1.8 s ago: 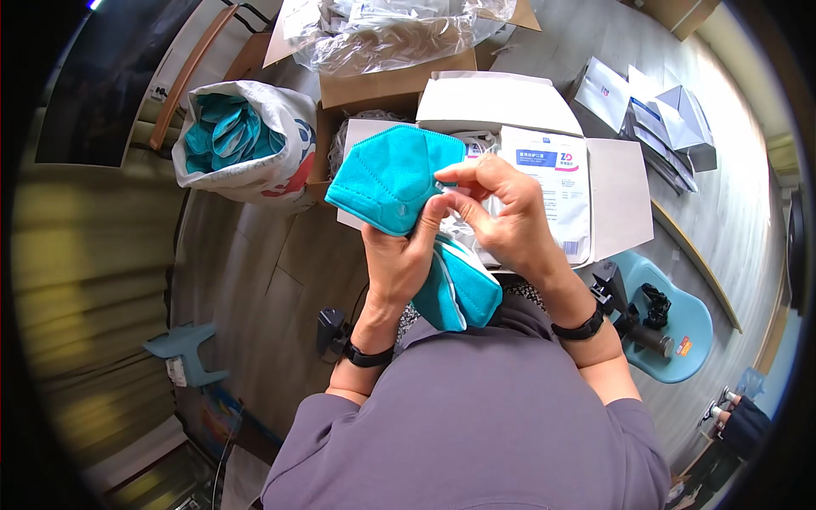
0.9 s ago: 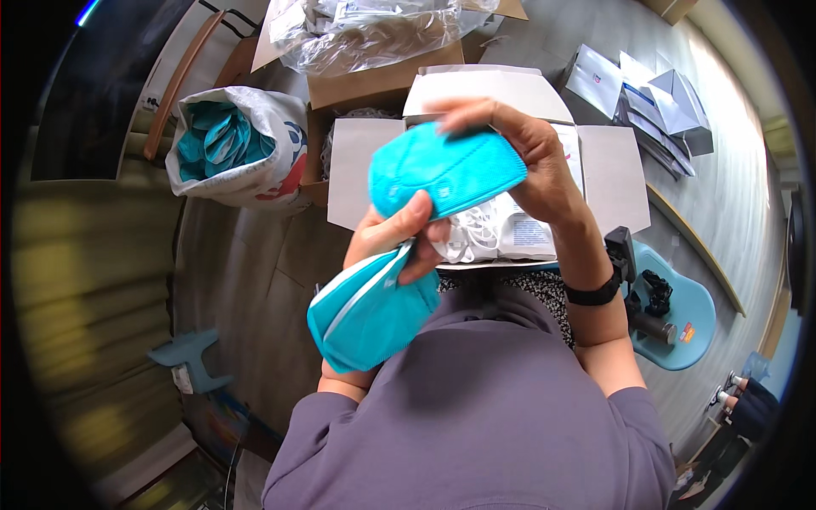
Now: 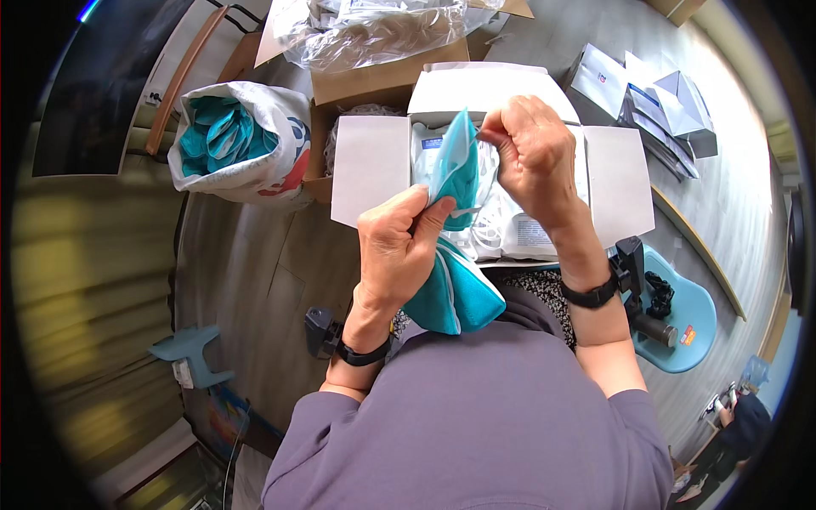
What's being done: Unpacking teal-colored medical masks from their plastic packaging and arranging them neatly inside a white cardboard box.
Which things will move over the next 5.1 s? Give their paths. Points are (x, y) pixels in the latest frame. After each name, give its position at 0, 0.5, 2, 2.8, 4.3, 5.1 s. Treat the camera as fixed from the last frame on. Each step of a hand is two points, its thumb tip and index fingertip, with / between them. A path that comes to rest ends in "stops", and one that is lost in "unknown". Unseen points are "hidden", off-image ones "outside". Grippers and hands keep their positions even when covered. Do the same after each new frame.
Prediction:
single teal folded mask: (455, 168) (404, 130) (381, 155) hidden hidden hidden
bunch of teal folded masks: (455, 291) (445, 267) (398, 202) (243, 164) hidden hidden
bundle of white elastic straps: (482, 232) (482, 232) (482, 232) (482, 232) (515, 167) (529, 142)
left hand: (443, 200)/(424, 219) (405, 179)/(403, 182) (373, 204)/(359, 182) (237, 172)/(238, 171) (452, 166)/(452, 77) (477, 185)/(478, 168)
right hand: (496, 128)/(497, 126) (434, 189)/(444, 179) (417, 209)/(415, 172) (447, 212)/(444, 196) (534, 146)/(530, 134) (531, 115)/(528, 107)

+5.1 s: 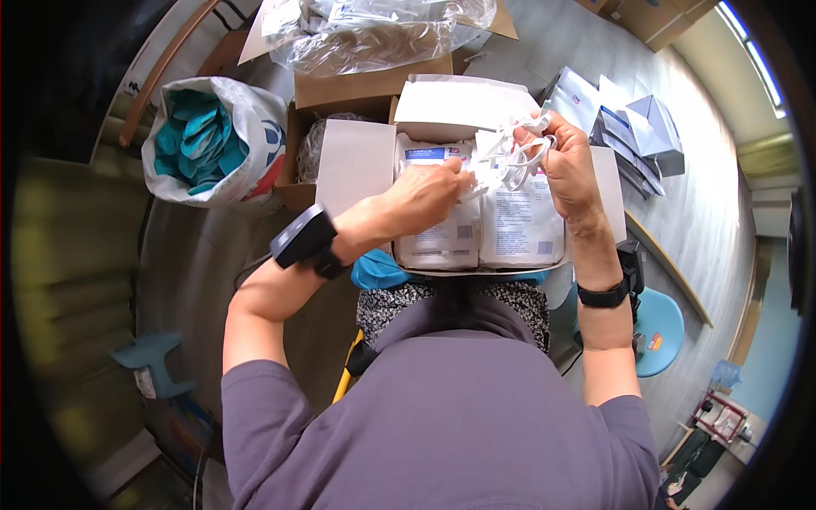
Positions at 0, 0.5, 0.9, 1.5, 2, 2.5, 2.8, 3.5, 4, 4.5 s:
bundle of white elastic straps: (513, 156) (505, 99) (476, 50) (496, 20) (496, 93) hidden hidden hidden hidden hidden
white cardboard box: (477, 189) (477, 189) (482, 193) (494, 211) (505, 198) (497, 192) stops
bunch of white plastic mask packets: (523, 207) (523, 207) (523, 207) (523, 207) (523, 207) (551, 207) (554, 211) (532, 216) (525, 198) (538, 191)
left hand: (457, 196)/(459, 179) (484, 103)/(489, 79) (461, 44)/(468, 26) (500, 18)/(488, 6) (500, 70)/(503, 54) (522, 190)/(508, 177) (543, 208)/(521, 147) (534, 209)/(531, 199) (523, 176)/(512, 178) (530, 183)/(543, 178)
right hand: (517, 130)/(514, 123) (547, 90)/(497, 81) (506, 167)/(526, 127) (531, 192)/(555, 161) (546, 179)/(558, 151) (584, 195)/(593, 173) (566, 209)/(580, 180) (538, 206)/(551, 204) (538, 155)/(544, 164) (550, 104)/(555, 119)

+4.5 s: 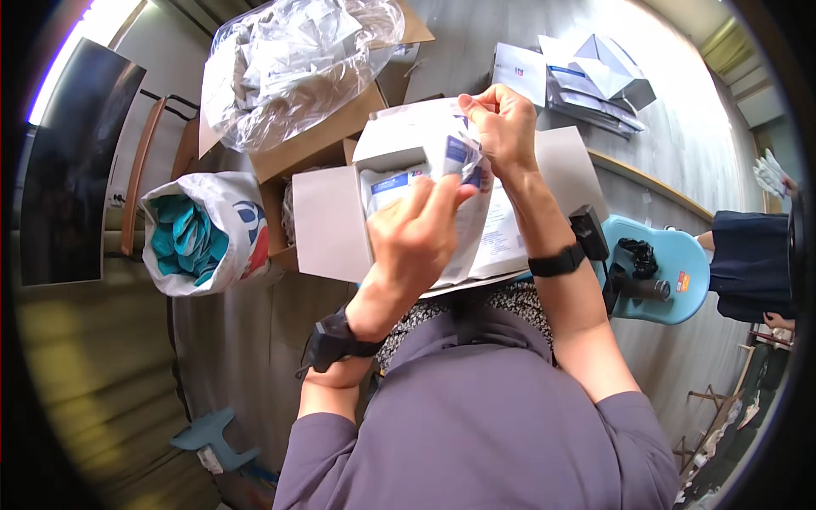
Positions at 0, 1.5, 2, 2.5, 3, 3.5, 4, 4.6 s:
bunch of white plastic mask packets: (456, 198) (460, 217) (452, 249) (452, 244) (468, 245) (423, 240) (422, 223) (503, 149)
left hand: (450, 192)/(457, 183) (484, 255)/(478, 245) (460, 207)/(450, 198) (461, 187)/(441, 194) (487, 212)/(463, 219) (393, 173)/(385, 203) (394, 175)/(424, 185) (374, 163)/(403, 145)
right hand: (462, 97)/(472, 110) (469, 130)/(483, 139) (464, 179)/(466, 175) (452, 154)/(472, 171) (459, 106)/(466, 120) (545, 119)/(549, 94) (471, 243)/(439, 209) (586, 143)/(573, 124)

